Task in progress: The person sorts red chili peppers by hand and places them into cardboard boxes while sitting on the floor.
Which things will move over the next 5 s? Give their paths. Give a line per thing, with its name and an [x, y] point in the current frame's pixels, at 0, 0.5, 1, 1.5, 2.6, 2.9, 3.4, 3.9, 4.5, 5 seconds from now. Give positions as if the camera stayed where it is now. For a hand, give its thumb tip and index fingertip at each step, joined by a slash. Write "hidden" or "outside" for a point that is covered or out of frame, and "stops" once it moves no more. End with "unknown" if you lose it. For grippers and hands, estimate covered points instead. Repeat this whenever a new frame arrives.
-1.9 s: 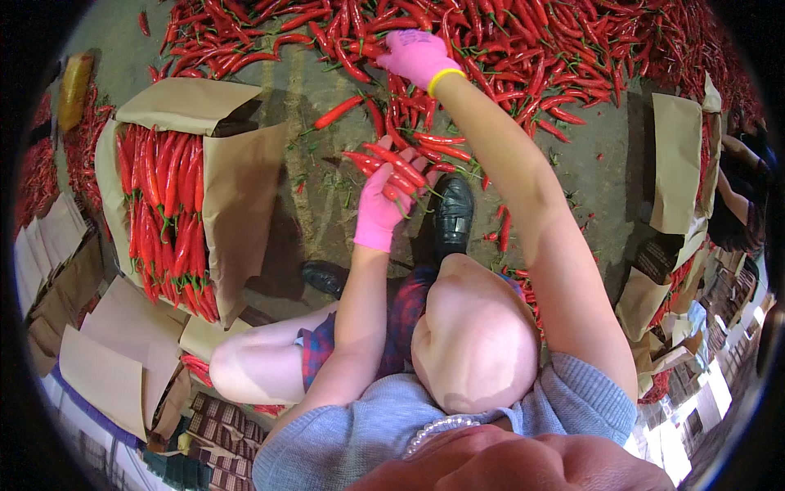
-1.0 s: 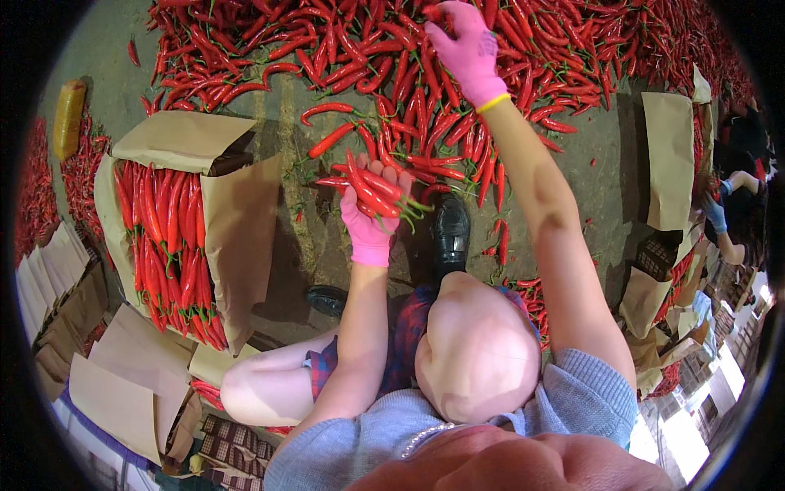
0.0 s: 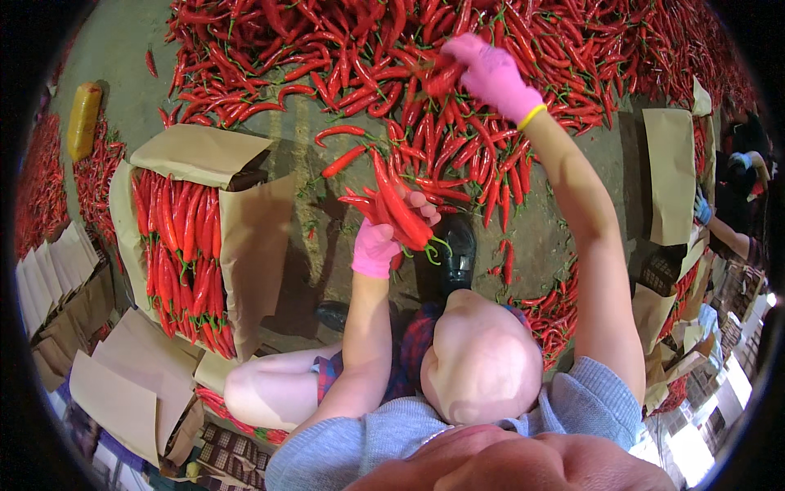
bunch of red chili peppers: [392, 211] [391, 234] [409, 238] [405, 244] [363, 259] [350, 259] [347, 261] [348, 257] stops
handful of red chili peppers: hidden hidden hidden hidden [436, 194] [441, 184] [468, 137] [457, 156] [444, 177] [471, 134]
left hand: [384, 232]/[404, 188] [378, 251]/[389, 199] [392, 254]/[407, 210] [400, 257]/[411, 211] [355, 267]/[354, 235] [343, 266]/[339, 234] [339, 270]/[333, 239] unknown
right hand: [465, 71]/[447, 53] [477, 169]/[474, 145] [435, 119]/[452, 104] [477, 183]/[484, 171] [462, 202]/[454, 185] [455, 195]/[450, 178] [465, 159]/[464, 144] [450, 185]/[449, 169] [441, 167]/[445, 158] [394, 194]/[381, 157]

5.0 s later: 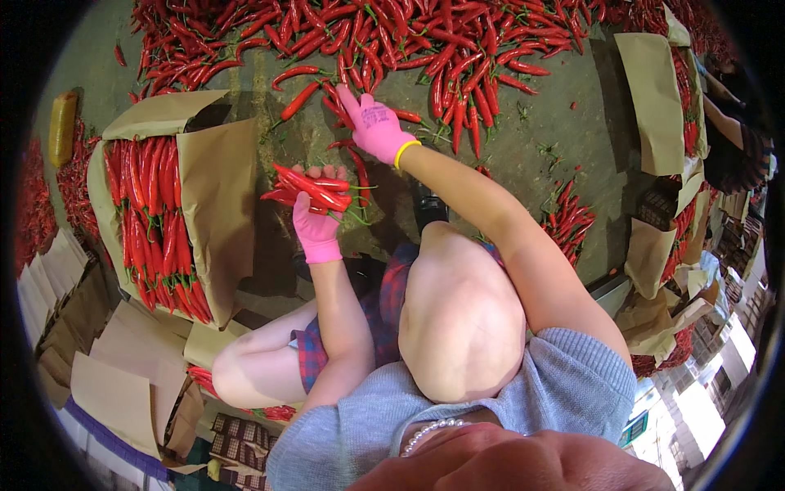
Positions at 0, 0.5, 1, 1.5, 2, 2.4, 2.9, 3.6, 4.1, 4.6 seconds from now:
bunch of red chili peppers: [313, 190] [314, 185] [325, 168] [324, 166] [341, 170] [347, 179] [367, 176] [466, 128] [469, 154] [468, 155]
handful of red chili peppers: [425, 55] outside outside [528, 26] [482, 17] [429, 122] [406, 141] [496, 123] hidden hidden
left hand: [303, 195]/[299, 166] [306, 189]/[302, 162] [321, 170]/[318, 145] [317, 169]/[315, 144] [332, 170]/[331, 144] [346, 179]/[345, 157] [373, 171]/[375, 162] [481, 132]/[477, 116] [476, 163]/[475, 148] [465, 154]/[457, 134]
right hand: [357, 129]/[338, 92] [439, 20]/[445, 0] [468, 15]/outside [513, 40]/[512, 29] [473, 34]/[488, 14] [440, 147]/[444, 121] [425, 160]/[423, 135] [484, 144]/[477, 130] [484, 173]/[478, 152] [464, 162]/[462, 146]

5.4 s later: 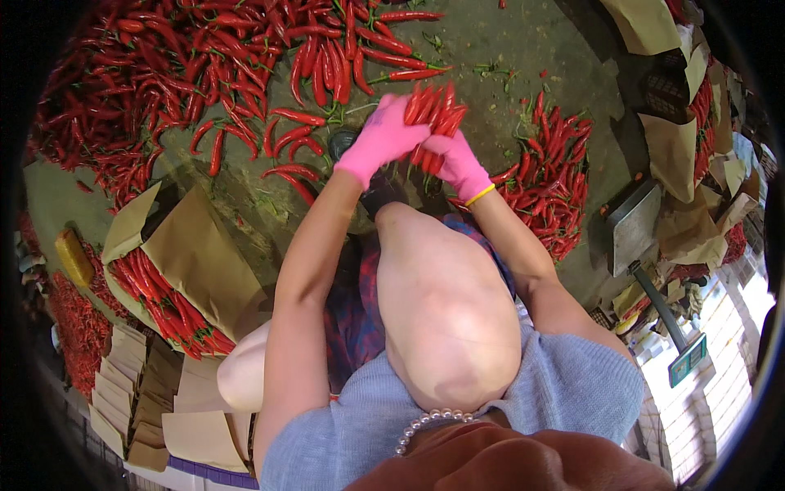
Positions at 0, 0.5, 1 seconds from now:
bunch of red chili peppers: [432, 123] [447, 131] [377, 69]
left hand: [423, 130]/[421, 104] [432, 137]/[427, 109] [377, 73]/[383, 63]
right hand: [424, 138]/[416, 116] [440, 147]/[432, 124] [396, 73]/[394, 62]

